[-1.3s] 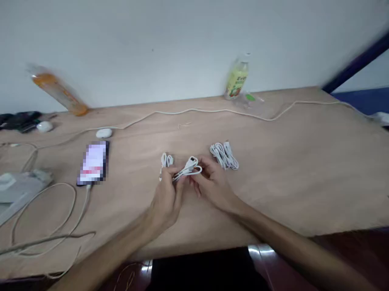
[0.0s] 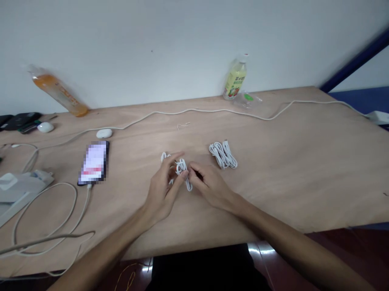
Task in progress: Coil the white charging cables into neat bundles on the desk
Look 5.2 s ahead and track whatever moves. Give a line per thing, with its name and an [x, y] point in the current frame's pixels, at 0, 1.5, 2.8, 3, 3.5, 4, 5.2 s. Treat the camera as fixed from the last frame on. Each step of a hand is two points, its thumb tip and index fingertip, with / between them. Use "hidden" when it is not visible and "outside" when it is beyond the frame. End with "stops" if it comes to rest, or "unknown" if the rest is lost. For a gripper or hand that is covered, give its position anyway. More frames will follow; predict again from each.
coiled white charging cable: [185, 174] [190, 177] [196, 173] [196, 178] [188, 167] [188, 172] [189, 176]
left hand: [186, 172]/[184, 155] [192, 174]/[188, 162] [182, 175]/[193, 158] [187, 177]/[195, 168] [189, 173]/[181, 158] [187, 170]/[189, 167] [195, 172]/[191, 172]

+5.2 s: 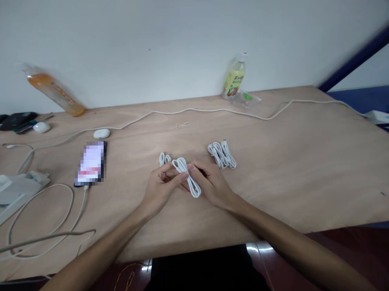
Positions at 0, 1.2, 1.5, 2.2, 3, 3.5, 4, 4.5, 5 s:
coiled white charging cable: [187, 176] [183, 173] [186, 170] [183, 168] [176, 164] [175, 166] [173, 167] [173, 167] [174, 164]
left hand: [194, 173]/[189, 172] [182, 166]/[183, 153] [181, 170]/[186, 163] [184, 168]/[186, 167] [181, 168]/[178, 166] [185, 170]/[179, 167] [181, 172]/[177, 167] [181, 172]/[180, 167] [181, 168]/[180, 166]
right hand: [186, 165]/[194, 181] [186, 168]/[187, 178] [186, 164]/[191, 175] [187, 168]/[193, 177] [187, 164]/[182, 167] [184, 166]/[178, 163] [185, 168]/[182, 163] [181, 169]/[176, 165] [181, 169]/[177, 167]

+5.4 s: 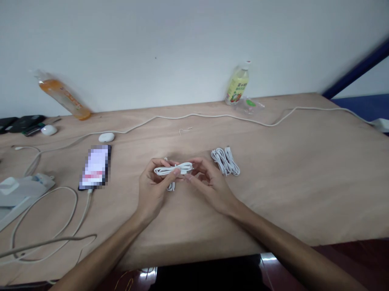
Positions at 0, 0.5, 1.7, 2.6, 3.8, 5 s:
coiled white charging cable: [174, 169] [180, 171] [183, 173] [183, 175] [187, 174] [192, 177]
left hand: [181, 168]/[171, 168] [186, 174]/[184, 167] [186, 175]/[188, 168] [185, 177]/[190, 171] [186, 178]/[190, 172] [194, 179]/[192, 199]
right hand: [184, 176]/[184, 167] [188, 171]/[186, 163] [192, 166]/[188, 169] [192, 166]/[194, 173] [190, 172]/[192, 167] [191, 174]/[188, 154]

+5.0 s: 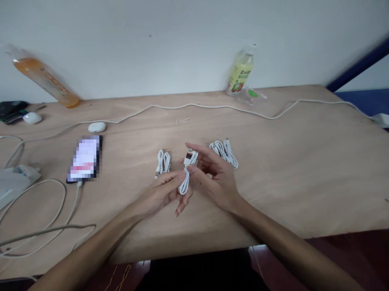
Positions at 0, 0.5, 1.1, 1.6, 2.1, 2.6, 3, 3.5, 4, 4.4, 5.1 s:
coiled white charging cable: [188, 171] [190, 166] [192, 167] [188, 166] [196, 168] [195, 163] [195, 163] stops
left hand: [190, 173]/[187, 194] [198, 181]/[191, 182] [197, 179]/[200, 188] [192, 174]/[200, 181] [198, 182]/[195, 177] [197, 181]/[190, 172] [195, 181]/[191, 171] [195, 176]/[196, 178] [199, 181]/[196, 183] [196, 178]/[193, 190] [194, 174]/[193, 185]
right hand: [187, 167]/[184, 147] [187, 166]/[187, 149] [193, 155]/[190, 152] [192, 154]/[189, 150] [188, 158]/[191, 151] [188, 160]/[200, 153] [196, 150]/[187, 154] [197, 149]/[182, 157] [187, 160]/[187, 160] [192, 153]/[185, 157] [196, 151]/[184, 150]

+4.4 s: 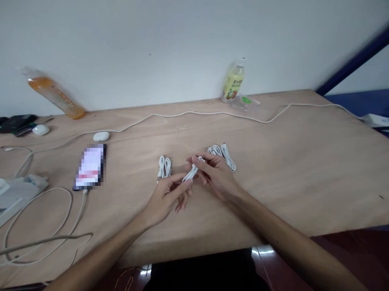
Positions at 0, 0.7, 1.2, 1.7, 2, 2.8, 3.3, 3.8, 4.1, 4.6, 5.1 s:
left hand: [196, 179]/[194, 191] [194, 176]/[193, 187] [195, 177]/[198, 187] [193, 176]/[200, 183] [197, 181]/[202, 181] [196, 181]/[197, 174] [188, 173]/[193, 176] [194, 176]/[194, 176] [191, 174]/[194, 175] [189, 171]/[194, 177] [192, 177]/[196, 171]
right hand: [191, 156]/[185, 160] [194, 154]/[184, 154] [196, 152]/[181, 150] [195, 155]/[184, 149] [189, 159]/[186, 155] [189, 158]/[192, 159] [195, 153]/[188, 154] [195, 153]/[191, 154] [195, 153]/[192, 153] [198, 152]/[190, 151] [194, 153]/[188, 154]

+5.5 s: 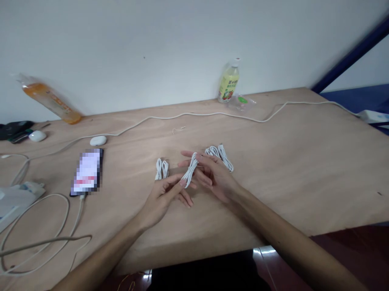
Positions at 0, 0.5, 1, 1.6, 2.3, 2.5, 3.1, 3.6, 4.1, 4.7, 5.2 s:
coiled white charging cable: [190, 170] [187, 171] [187, 171] [188, 172] [195, 166] [214, 141] [217, 151] [216, 152] [218, 159] stops
coiled white charging cable: [165, 170] [165, 170] [165, 170] [165, 170] [165, 170] [165, 170] [165, 170] [165, 170] [167, 176] [167, 173] [175, 172]
left hand: [190, 180]/[197, 182] [187, 178]/[194, 185] [193, 180]/[198, 189] [189, 178]/[197, 188] [189, 183]/[195, 176] [176, 178]/[181, 170] [162, 170]/[162, 165] stops
right hand: [192, 154]/[180, 155] [187, 161]/[177, 156] [186, 163]/[175, 158] [183, 165]/[183, 160] [189, 159]/[190, 152] [209, 141]/[211, 138] [215, 148]/[217, 147] [216, 151]/[215, 150] [181, 167]/[182, 170] [168, 171]/[170, 174] [175, 171]/[179, 170]

